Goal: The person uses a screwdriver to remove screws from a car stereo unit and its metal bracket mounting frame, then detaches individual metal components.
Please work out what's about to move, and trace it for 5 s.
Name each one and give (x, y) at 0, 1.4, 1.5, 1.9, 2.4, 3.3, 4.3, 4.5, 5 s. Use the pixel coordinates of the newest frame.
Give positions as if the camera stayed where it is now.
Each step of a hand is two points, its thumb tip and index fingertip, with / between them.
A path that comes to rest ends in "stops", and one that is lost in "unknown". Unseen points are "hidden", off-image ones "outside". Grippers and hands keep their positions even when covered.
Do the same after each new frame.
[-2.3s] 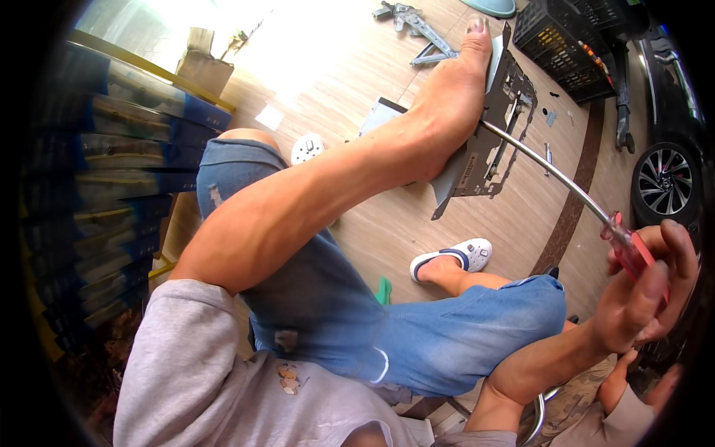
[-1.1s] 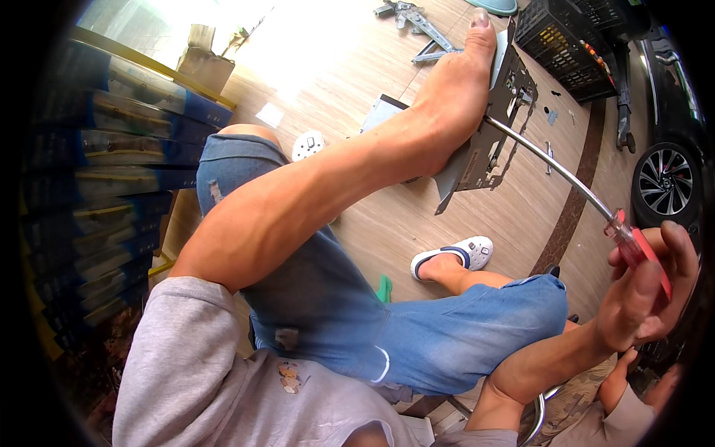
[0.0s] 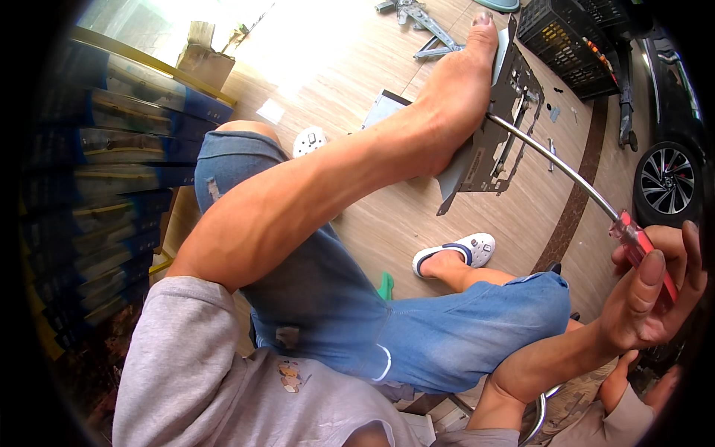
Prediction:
red-handled screwdriver: (603, 205) (603, 191) (604, 192) (609, 198) (609, 200) (609, 204) (595, 218) (592, 219) (593, 212)
square metal mounting frame: (497, 123) (487, 133) (488, 135) (492, 144) (492, 155) (493, 156) (497, 156) (490, 154) (486, 152)
left hand: (476, 15)/(514, 77) (530, 82)/(529, 106) (525, 86)/(525, 108) (527, 83)/(533, 110) (529, 103)/(534, 130) (528, 103)/(535, 128) (514, 46)/(538, 101) (509, 45)/(537, 104) (509, 44)/(531, 102)
right hand: (670, 256)/(690, 199) (635, 235)/(676, 197) (640, 233)/(681, 192) unknown

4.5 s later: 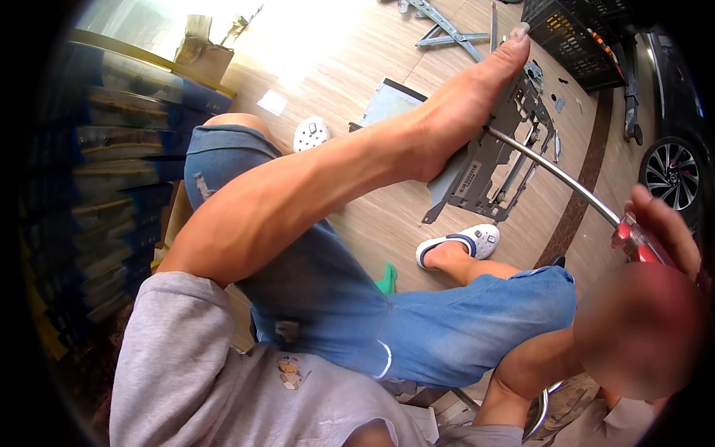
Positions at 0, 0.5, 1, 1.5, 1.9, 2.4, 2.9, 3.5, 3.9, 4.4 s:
red-handled screwdriver: (607, 213) (608, 205) (608, 195) (605, 188) (602, 191) (607, 187) (600, 191) (610, 185) (610, 186) (601, 172)
square metal mounting frame: (499, 143) (496, 141) (488, 129) (483, 124) (477, 123) (480, 124) (476, 131) (476, 116) stops
left hand: (520, 30)/(547, 93) (519, 29)/(540, 91) (510, 22)/(526, 79) (502, 15)/(525, 79) (500, 16)/(524, 79) (499, 8)/(517, 69) (516, 9)/(510, 54) outside/(519, 35) outside/(515, 78) outside/(503, 43)
right hand: (615, 303)/(663, 203) (630, 255)/(692, 214) unknown

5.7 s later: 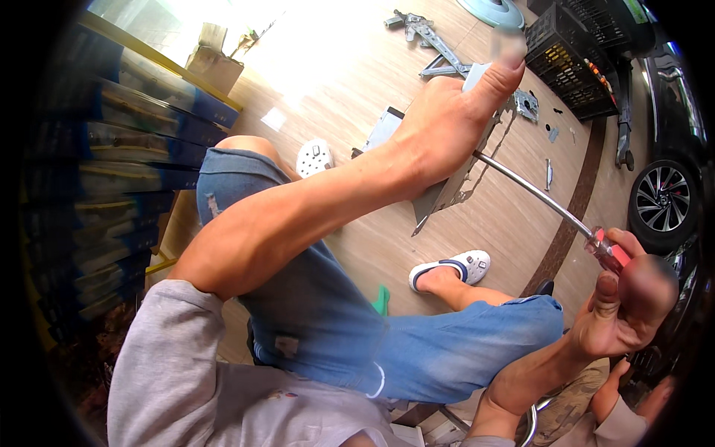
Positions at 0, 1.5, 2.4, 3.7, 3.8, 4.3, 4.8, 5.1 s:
red-handled screwdriver: (581, 227) (552, 259) (568, 247) (555, 259) (557, 260) (564, 255) (563, 241) (563, 243)
square metal mounting frame: (467, 151) (503, 144) (525, 169) (520, 153) (529, 160) (544, 169) (548, 141) (561, 139)
left hand: (505, 23)/(524, 78) (517, 34)/(525, 99) (553, 90)/(554, 138) (525, 54)/(532, 111) (531, 54)/(533, 112) (545, 46)/(548, 124) (512, 10)/(480, 24) (544, 54)/(522, 79)
right hand: (604, 281)/(633, 262) (537, 205)/(543, 200) (544, 205)/(547, 218) (565, 213)/(546, 227) (596, 209)/(562, 222) (625, 212)/(593, 218) (634, 215)/(601, 221) (638, 223)/(611, 219)

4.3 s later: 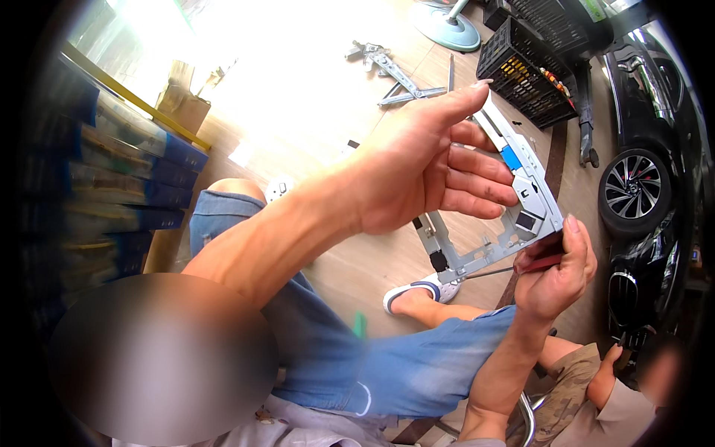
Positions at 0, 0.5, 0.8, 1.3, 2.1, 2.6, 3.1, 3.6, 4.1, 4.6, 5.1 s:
square metal mounting frame: (487, 192) (493, 163) (503, 161) (513, 156) (504, 158) (512, 158) (508, 156) (500, 151) stops
left hand: (477, 78)/(487, 150) (441, 51)/(420, 61) (475, 88)/(463, 109) (508, 171)/(512, 175) (500, 195)/(502, 189) (500, 194)/(502, 186) (497, 184)/(498, 179) (490, 164)/(491, 163) (475, 163)/(475, 155) (479, 158)/(475, 162) (477, 164)/(479, 155)
right hand: (576, 217)/(544, 228) (588, 218)/(554, 229) (593, 224)/(564, 226) (595, 225)/(565, 230) (578, 211)/(558, 191) (571, 221)/(565, 194) (564, 215)/(558, 193) (559, 209)/(551, 192) (552, 200)/(534, 190) (547, 203)/(533, 193) (545, 203)/(531, 196)

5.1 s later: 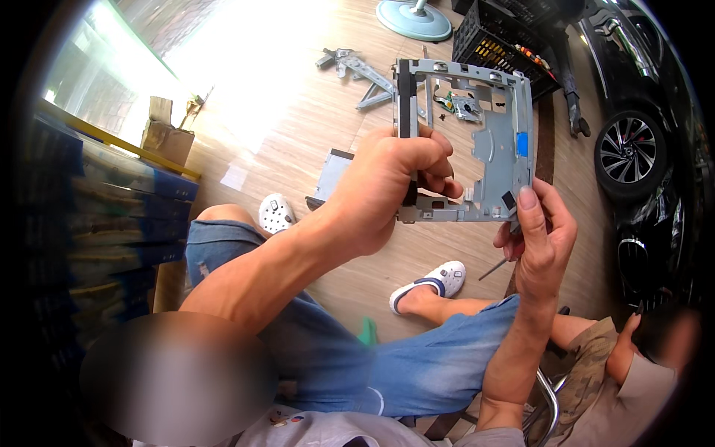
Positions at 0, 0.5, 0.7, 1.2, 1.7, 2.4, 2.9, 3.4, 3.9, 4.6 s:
red-handled screwdriver: (507, 257) (533, 256) (523, 261) (522, 255) (520, 256) (526, 262) (530, 259) (528, 260) (514, 264) (614, 253)
square metal mounting frame: (465, 142) (480, 189) (478, 182) (476, 180) (471, 183) (474, 190) (479, 193) (476, 193) (477, 183) (654, 187)
left hand: (441, 159)/(446, 148) (436, 204)/(448, 193) (449, 187)/(452, 175) (445, 114)/(451, 147) (427, 107)/(445, 146) (422, 92)/(460, 150) (427, 94)/(469, 160) (422, 93)/(469, 160) (437, 101)/(462, 143) (463, 389)/(449, 361)
right hand: (525, 187)/(513, 180) (558, 202)/(528, 189) (540, 200)/(517, 195) (539, 198)/(516, 200) (536, 195)/(514, 197) (544, 198)/(521, 199) (547, 198)/(527, 208) (545, 197)/(527, 213) (526, 199)/(516, 186) (673, 213)/(661, 217)

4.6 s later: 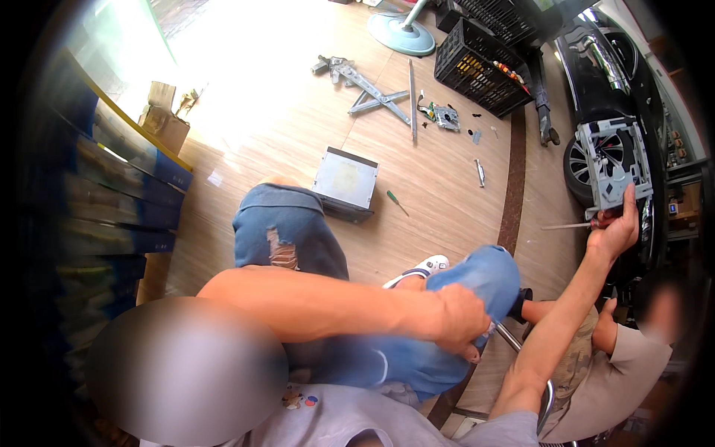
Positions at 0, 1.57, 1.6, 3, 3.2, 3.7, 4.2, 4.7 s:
red-handled screwdriver: (588, 225) (470, 235) (466, 232) (489, 205) (522, 178) (573, 186) (504, 218) (510, 199)
square metal mounting frame: (614, 165) (458, 197) (451, 194) (435, 186) stops
narrow metal bracket with black strip: (480, 172) (480, 172) (480, 172) (473, 160) (495, 128) (544, 54) (474, 144) (471, 187)
left hand: (475, 352)/(457, 329) (307, 99)/(309, 109) (306, 102)/(307, 111) (309, 141)/(309, 144) (354, 105)/(352, 110) (526, 48)/(523, 35) (487, 128)/(485, 125) (470, 186)/(475, 178)
right hand: (634, 187)/(624, 192) (462, 199)/(463, 210) (456, 195)/(457, 207) (483, 174)/(484, 178) (511, 144)/(511, 148) (572, 103)/(567, 105) (472, 182)/(470, 174) (475, 192)/(482, 190)

